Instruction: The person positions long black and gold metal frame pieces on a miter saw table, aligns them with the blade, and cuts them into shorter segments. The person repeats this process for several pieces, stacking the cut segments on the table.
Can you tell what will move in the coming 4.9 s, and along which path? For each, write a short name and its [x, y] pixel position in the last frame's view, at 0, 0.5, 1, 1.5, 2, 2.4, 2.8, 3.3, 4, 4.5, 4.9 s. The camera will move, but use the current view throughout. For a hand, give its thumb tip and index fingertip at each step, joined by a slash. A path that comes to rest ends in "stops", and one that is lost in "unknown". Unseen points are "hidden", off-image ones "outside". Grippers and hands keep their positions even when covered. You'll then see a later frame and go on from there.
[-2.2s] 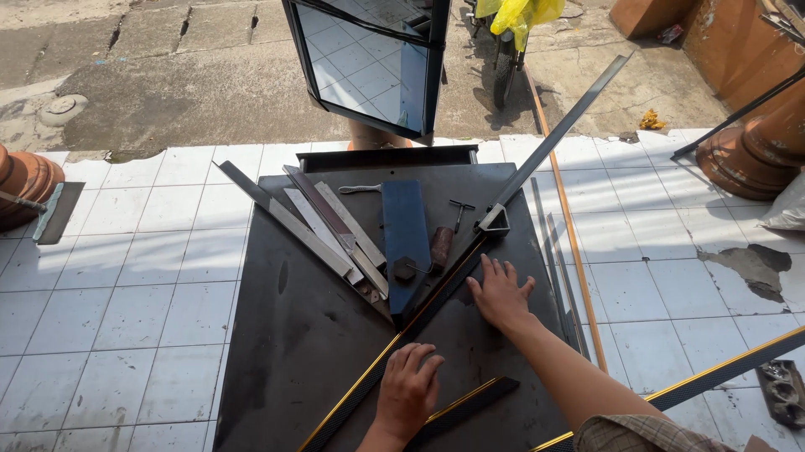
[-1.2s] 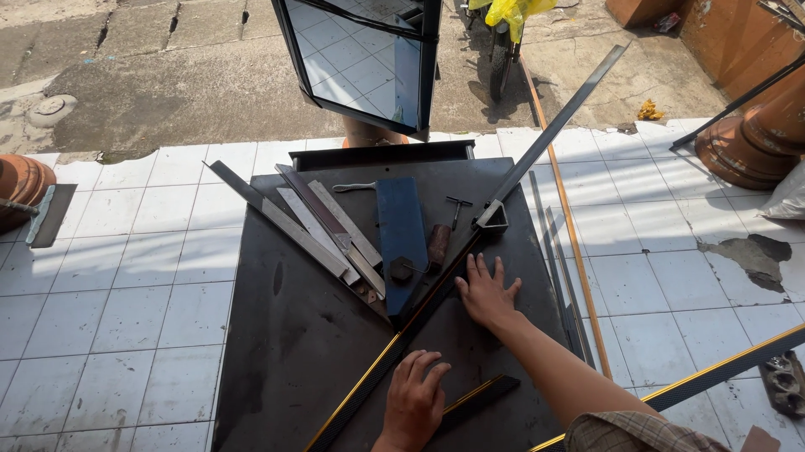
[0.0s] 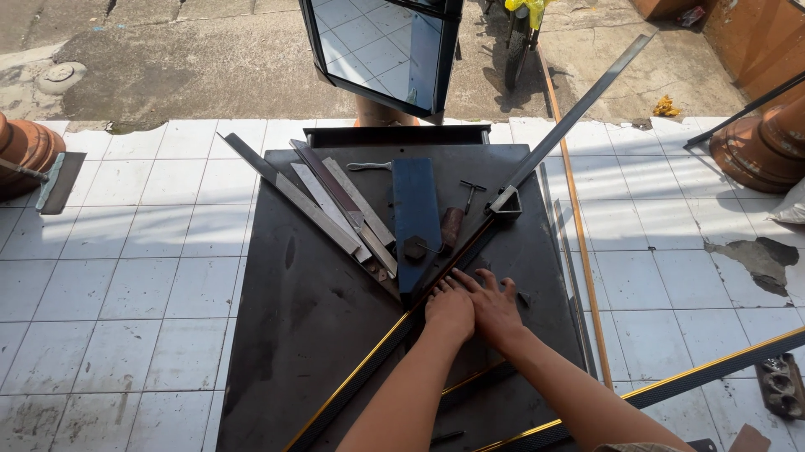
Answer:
long black and gold frame strip: [365, 367] [349, 389] [337, 397] [340, 367] [338, 383] [317, 411] [270, 416] [161, 420] [253, 306] [302, 219] [297, 215]
short black and gold mitered segment: hidden hidden hidden hidden hidden [453, 267] [444, 320] [454, 386] stops
left hand: [460, 317]/[451, 288] [377, 371]/[377, 356] [373, 370]/[373, 357] [375, 334]/[375, 325] [375, 352]/[375, 343] [346, 384]/[359, 350] [299, 381]/[313, 344] [324, 380]/[352, 359] [388, 381]/[378, 346] [373, 345]/[372, 295] [373, 345]/[368, 290]
right hand: [466, 312]/[449, 284] [440, 300]/[448, 273] [422, 304]/[445, 273] [423, 274]/[442, 250] [423, 288]/[445, 264] [440, 306]/[444, 277] [435, 338]/[412, 328] [436, 420]/[415, 395] [430, 366]/[436, 353] [431, 326]/[429, 306] [439, 327]/[435, 295]

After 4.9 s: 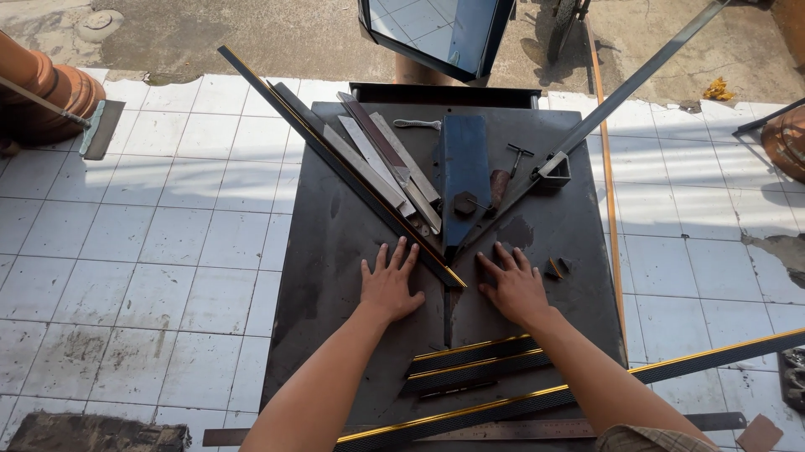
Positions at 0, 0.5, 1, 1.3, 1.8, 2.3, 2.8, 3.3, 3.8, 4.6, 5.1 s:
long black and gold frame strip: [345, 171] [346, 173] [346, 158] [348, 149] [338, 160] [337, 165] [336, 156] [336, 156] [336, 156] [334, 164] [327, 199]
small black and gold triangular offcut: [552, 270] [552, 270] [552, 270] [552, 270] [552, 270] [577, 259] hidden hidden hidden hidden hidden
small black triangular offcut: [563, 266] [563, 266] [563, 266] [563, 266] [563, 266] [588, 256] hidden hidden hidden hidden hidden
small black and gold triangular offcut: hidden hidden hidden [461, 257] [459, 276] [562, 252] hidden hidden hidden hidden hidden
left hand: [419, 297]/[416, 246] [419, 298]/[420, 250] [412, 278]/[420, 236] [416, 262]/[421, 221] [410, 285]/[417, 243] [419, 291]/[416, 251] [588, 309]/[595, 285] [631, 284]/[613, 245] [636, 279]/[615, 246] [416, 273]/[413, 249] [421, 298]/[418, 274]
right hand: [482, 286]/[480, 256] [481, 287]/[480, 258] [488, 264]/[477, 239] [491, 250]/[479, 225] [470, 268]/[470, 258] [553, 259]/[560, 251] [634, 255]/[621, 273] [611, 228]/[603, 229] [607, 230]/[609, 229] [458, 311]/[456, 314] [449, 314]/[453, 294]

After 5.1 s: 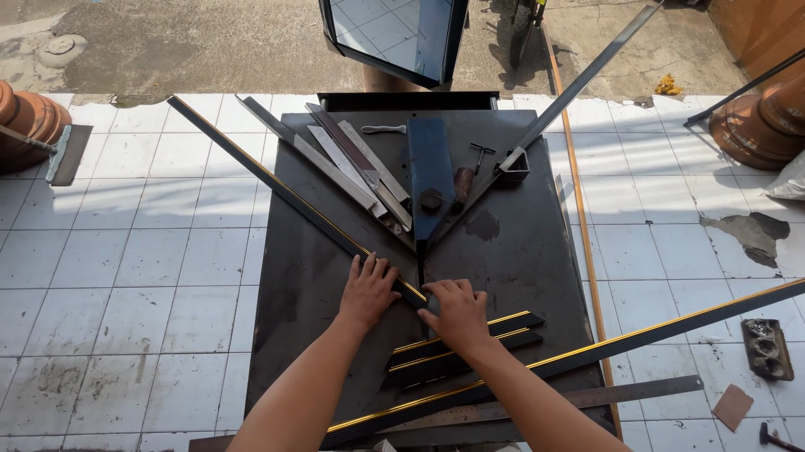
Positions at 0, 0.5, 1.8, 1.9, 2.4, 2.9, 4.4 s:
long black and gold frame strip: [302, 206] [284, 307] [404, 297] [408, 291] [403, 296] [403, 294] [388, 308]
left hand: [398, 295]/[395, 272] [373, 302]/[375, 279] [417, 304]/[418, 284] [418, 302]/[418, 281] [416, 305]/[405, 296] [414, 309]/[407, 292] [405, 301]/[404, 285]
right hand: [425, 306]/[427, 288] [483, 275]/[475, 259] [462, 248]/[475, 225] [465, 243]/[476, 222] [470, 237]/[482, 214] [473, 230]/[484, 210] [454, 227]/[482, 201]

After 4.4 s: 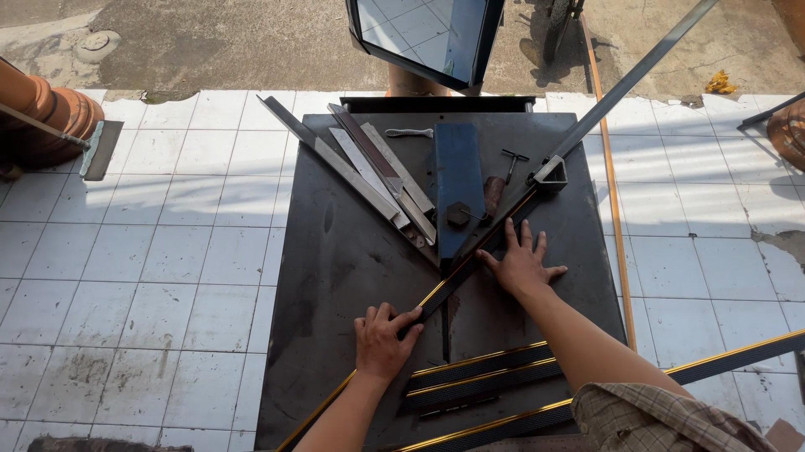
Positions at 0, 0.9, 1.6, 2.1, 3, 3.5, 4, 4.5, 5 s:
long black and gold frame strip: [402, 329] [397, 330] [276, 406] [287, 342] [371, 227] [372, 222] [373, 223] [374, 210] [374, 196]
short black and gold mitered segment: hidden hidden [518, 297] [482, 373] [476, 366] stops
left hand: [420, 327]/[420, 309] [419, 326]/[417, 313] [340, 366]/[357, 336] [356, 346]/[380, 336] [422, 318]/[410, 271] [424, 315]/[415, 265] [423, 314]/[416, 268] [408, 296]/[417, 253] [410, 280]/[419, 238]
right hand: [477, 250]/[509, 220] [480, 251]/[511, 221] [525, 312]/[523, 291] [482, 389]/[475, 366] [485, 308]/[514, 275] [484, 304]/[514, 271] [483, 303]/[514, 271] [483, 287]/[512, 255] [484, 272]/[512, 241]

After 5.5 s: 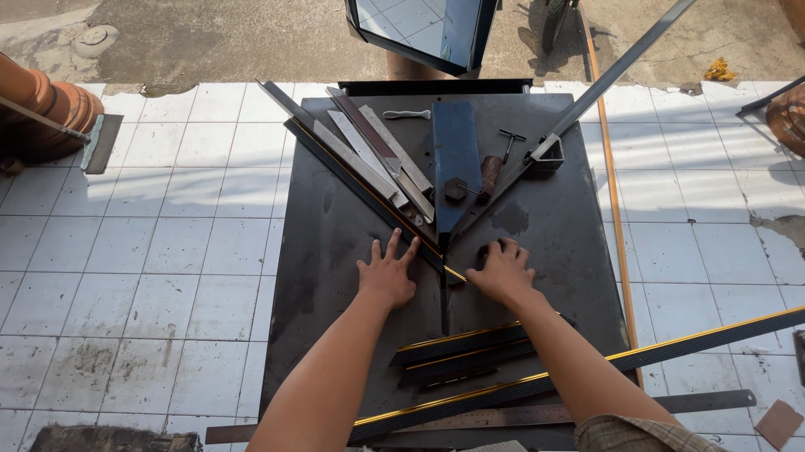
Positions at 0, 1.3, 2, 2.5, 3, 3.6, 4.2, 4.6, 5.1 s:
long black and gold frame strip: [367, 193] [367, 196] [367, 196] [362, 216] [360, 348] [424, 293] [443, 274] [448, 268] [450, 266]
left hand: [407, 283]/[415, 240] [628, 283]/[592, 250] [529, 287]/[508, 311] [401, 282]/[398, 247] [444, 305]/[432, 281] [419, 321]/[411, 299] [422, 312]/[422, 294] [450, 308]/[452, 295] [457, 314]/[462, 304]
right hand: [468, 272]/[486, 253] [640, 222]/[620, 234] [623, 227]/[607, 258] [543, 290]/[526, 312] [471, 315]/[469, 297] [483, 282]/[490, 250] [495, 252]/[509, 228] [487, 245]/[499, 220] [496, 231]/[505, 212]

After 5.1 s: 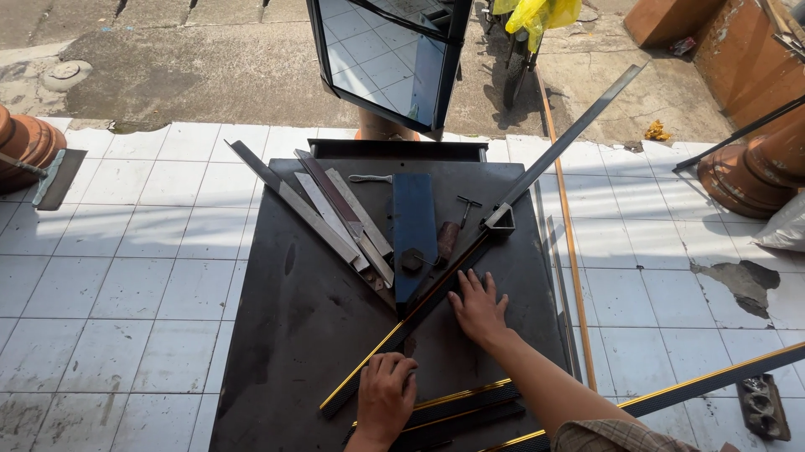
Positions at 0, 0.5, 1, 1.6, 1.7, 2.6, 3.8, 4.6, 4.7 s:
long black and gold frame strip: [407, 324] [406, 329] [402, 331] [405, 297] [404, 296] [317, 374] [405, 344] [406, 306] [405, 299]
short black and gold mitered segment: hidden hidden hidden hidden hidden [467, 316] [440, 406] stops
left hand: [410, 377]/[416, 367] [375, 376]/[373, 359] [374, 369]/[373, 361] [376, 331]/[372, 334] [376, 331]/[373, 332] [311, 392]/[318, 364] [377, 354]/[379, 335] [372, 314]/[372, 310] [371, 307]/[372, 301]
right hand: [450, 292]/[460, 272] [451, 291]/[458, 273] [423, 306]/[455, 269] [423, 275]/[454, 246] [422, 272]/[453, 243] [468, 324]/[461, 308] [428, 356]/[426, 332] [438, 312]/[441, 306] [436, 303]/[440, 297]

